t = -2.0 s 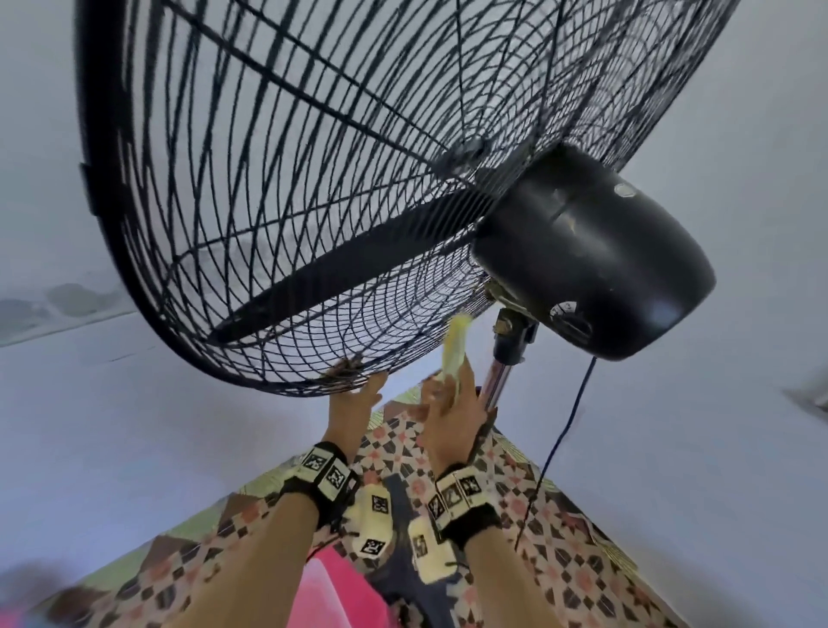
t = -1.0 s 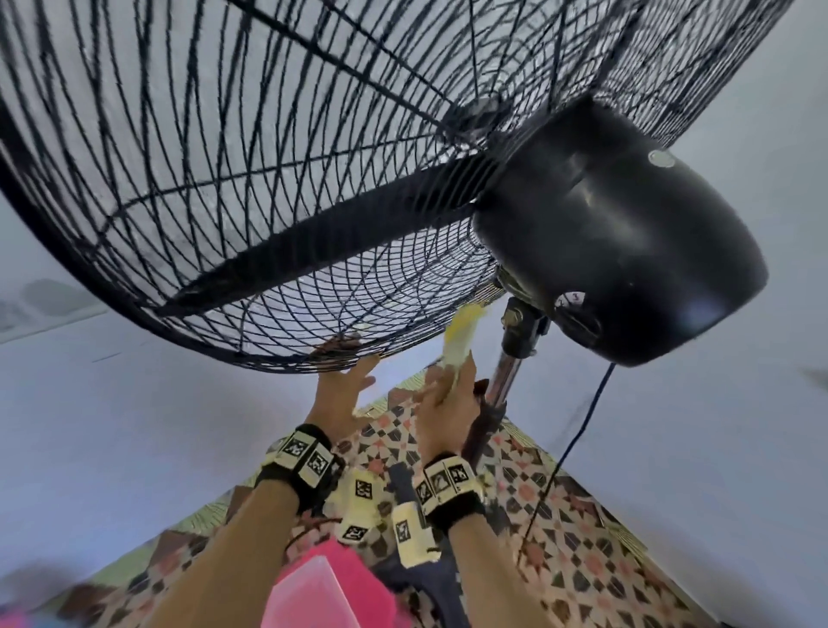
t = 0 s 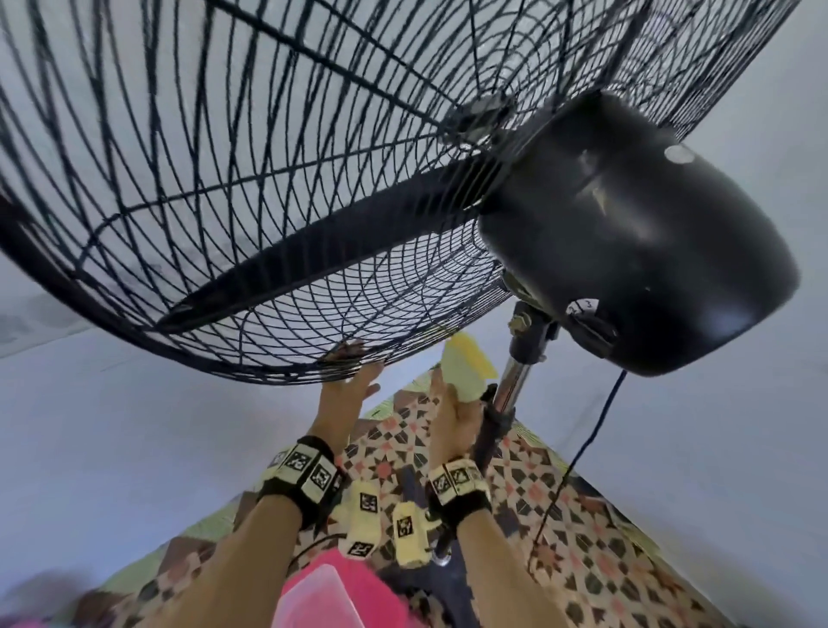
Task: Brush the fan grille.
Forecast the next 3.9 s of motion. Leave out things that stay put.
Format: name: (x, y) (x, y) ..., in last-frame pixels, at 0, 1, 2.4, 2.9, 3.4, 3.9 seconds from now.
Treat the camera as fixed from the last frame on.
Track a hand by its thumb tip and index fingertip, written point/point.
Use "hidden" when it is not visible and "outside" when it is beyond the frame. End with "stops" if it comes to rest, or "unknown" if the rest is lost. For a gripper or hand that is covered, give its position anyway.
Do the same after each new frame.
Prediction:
yellow-bristled hand brush: (464, 365) (464, 341) outside outside (750, 287) (598, 413)
black pedestal fan: (511, 175) (509, 181) (609, 99) (686, 98) (761, 139) (641, 161)
left hand: (379, 364)/(372, 351) (386, 363)/(371, 347) outside outside/(777, 279) (757, 328)/(682, 365) (600, 443)/(593, 451)
right hand: (445, 388)/(450, 377) (465, 368)/(465, 364) outside outside outside outside

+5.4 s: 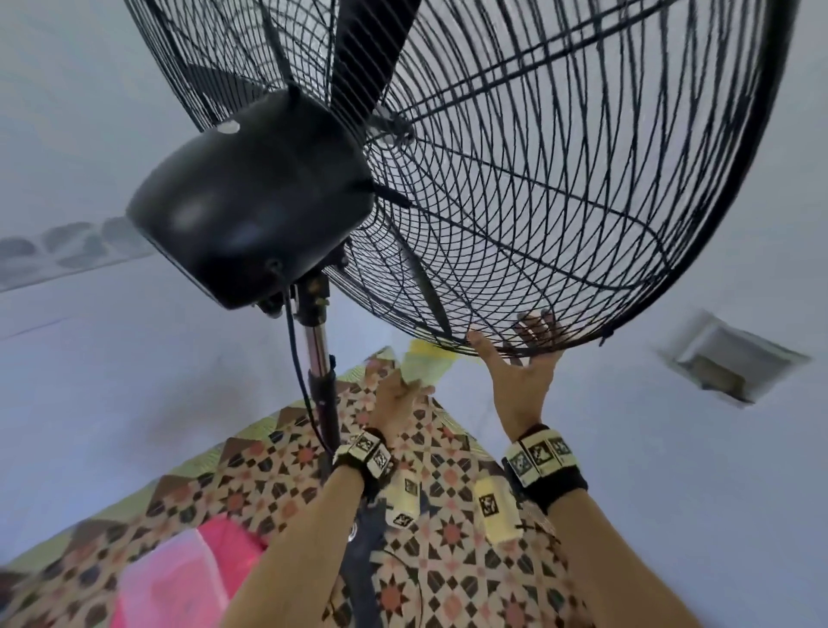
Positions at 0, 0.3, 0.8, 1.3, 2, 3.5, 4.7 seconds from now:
yellow-bristled hand brush: (424, 363) (411, 354) (412, 361) (406, 357) (386, 332) (390, 329) (379, 308)
left hand: (418, 386)/(425, 372) (410, 381)/(413, 368) (400, 376)/(404, 368) (388, 375)/(394, 370) (372, 347)/(375, 336) (374, 347)/(377, 340) (361, 328)/(364, 321)
right hand: (473, 333)/(541, 317) (473, 338)/(540, 322) (472, 338)/(543, 323) (473, 338)/(545, 320) (475, 335)/(552, 318) (476, 332)/(558, 313) (475, 333)/(558, 312)

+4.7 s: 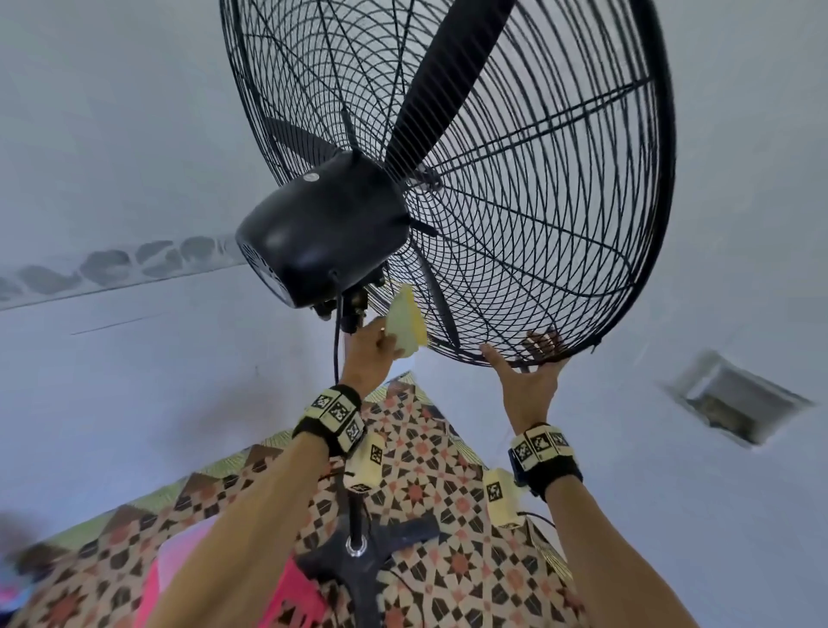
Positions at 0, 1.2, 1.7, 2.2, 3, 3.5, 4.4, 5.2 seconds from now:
yellow-bristled hand brush: (405, 322) (385, 293) (389, 290) (391, 292) (397, 297) (415, 337) (422, 340) (424, 335)
left hand: (389, 337)/(392, 332) (373, 307)/(373, 300) (380, 309)/(381, 287) (378, 305)/(379, 281) (378, 312)/(384, 287) (399, 332)/(407, 294) (401, 337)/(403, 306) (407, 343)/(400, 315)
right hand: (485, 347)/(560, 336) (484, 351)/(561, 335) (484, 347)/(562, 328) (486, 347)/(561, 329) (489, 348)/(565, 330) (490, 351)/(565, 335) (487, 353)/(562, 339) (485, 355)/(566, 352)

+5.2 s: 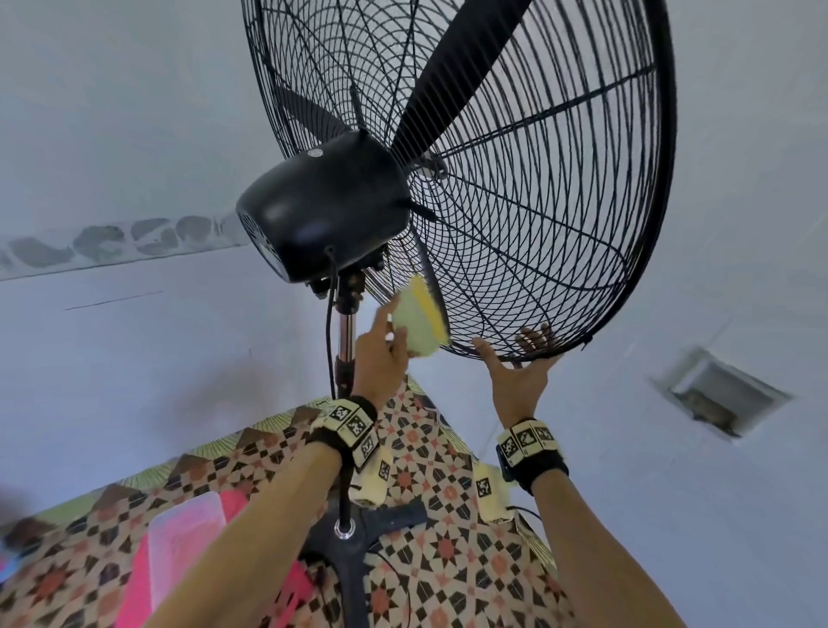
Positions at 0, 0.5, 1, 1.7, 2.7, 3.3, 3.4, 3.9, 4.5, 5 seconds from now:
yellow-bristled hand brush: (419, 319) (427, 344) (430, 356) (429, 342) (460, 374) (458, 371) (448, 373) (443, 371) (416, 318) (398, 278)
left hand: (402, 325)/(396, 298) (411, 349)/(408, 321) (416, 355)/(411, 329) (413, 356)/(401, 332) (459, 374)/(451, 383) (458, 372)/(453, 384) (445, 374)/(444, 381) (440, 372)/(439, 380) (403, 340)/(393, 323) (387, 277)/(383, 268)
right hand: (478, 340)/(558, 340) (477, 342)/(554, 339) (477, 339)/(555, 333) (479, 338)/(546, 327) (499, 340)/(534, 322) (497, 343)/(535, 323) (496, 341)/(534, 321) (496, 343)/(532, 325) (494, 344)/(531, 323) (523, 308)/(575, 309)

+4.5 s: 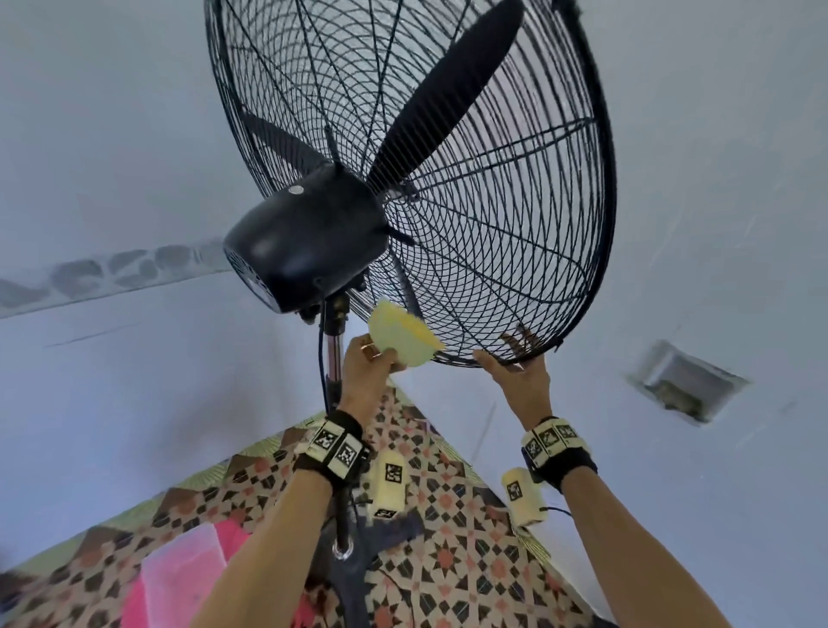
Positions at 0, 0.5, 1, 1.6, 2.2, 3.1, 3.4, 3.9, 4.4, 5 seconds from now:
yellow-bristled hand brush: (402, 334) (383, 298) (390, 297) (382, 298) (395, 300) (382, 301) (381, 301) (379, 306) (389, 312) (422, 333)
left hand: (391, 356)/(381, 340) (373, 298)/(367, 289) (372, 304)/(367, 291) (369, 304)/(365, 291) (377, 313)/(370, 298) (366, 314)/(371, 304) (363, 323)/(367, 309) (367, 325)/(369, 313) (374, 331)/(378, 315) (399, 352)/(402, 337)
right hand: (476, 354)/(510, 331) (500, 319)/(547, 317) (503, 320)/(542, 323) (499, 323)/(546, 314) (495, 330)/(544, 322) (492, 332)/(546, 322) (494, 334)/(543, 327) (495, 333)/(543, 325) (494, 334)/(542, 328) (495, 337)/(544, 336)

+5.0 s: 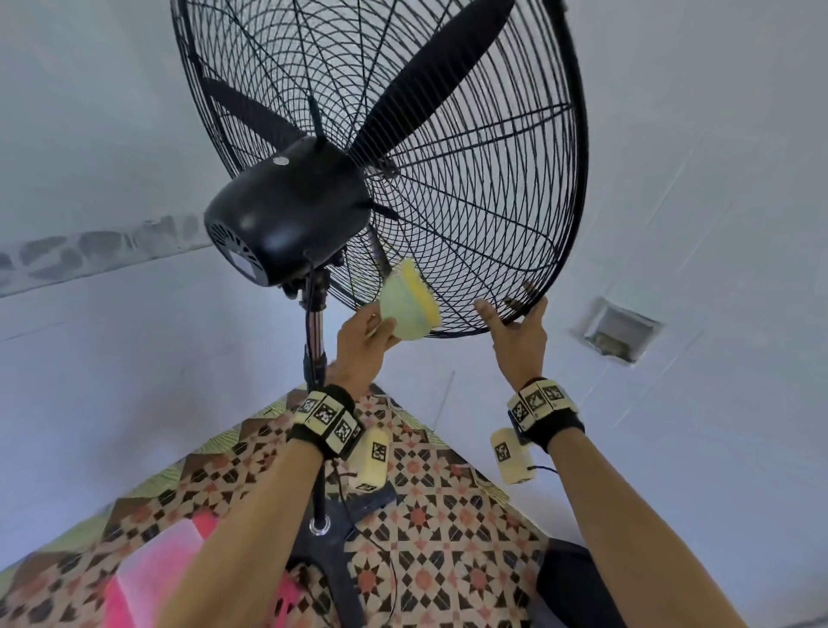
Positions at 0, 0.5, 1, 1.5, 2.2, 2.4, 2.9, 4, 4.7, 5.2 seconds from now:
yellow-bristled hand brush: (408, 302) (407, 304) (402, 310) (407, 324) (419, 329) (413, 335) (428, 353) (437, 359) (476, 366) (451, 363)
black pedestal fan: (343, 171) (342, 172) (341, 173) (339, 173) (344, 174) (342, 176) (359, 185) stops
left hand: (388, 321)/(388, 307) (385, 323)/(386, 313) (385, 330)/(383, 321) (393, 339)/(394, 330) (410, 342)/(409, 332) (402, 352)/(397, 349) (417, 373)/(412, 365) (447, 385)/(439, 370) (481, 393)/(469, 377) (467, 386)/(449, 369)
right hand: (480, 298)/(520, 294) (478, 299)/(516, 293) (478, 299)/(516, 292) (476, 303)/(516, 294) (476, 305)/(520, 295) (477, 308)/(519, 296) (495, 306)/(513, 293) (492, 318)/(508, 317) stops

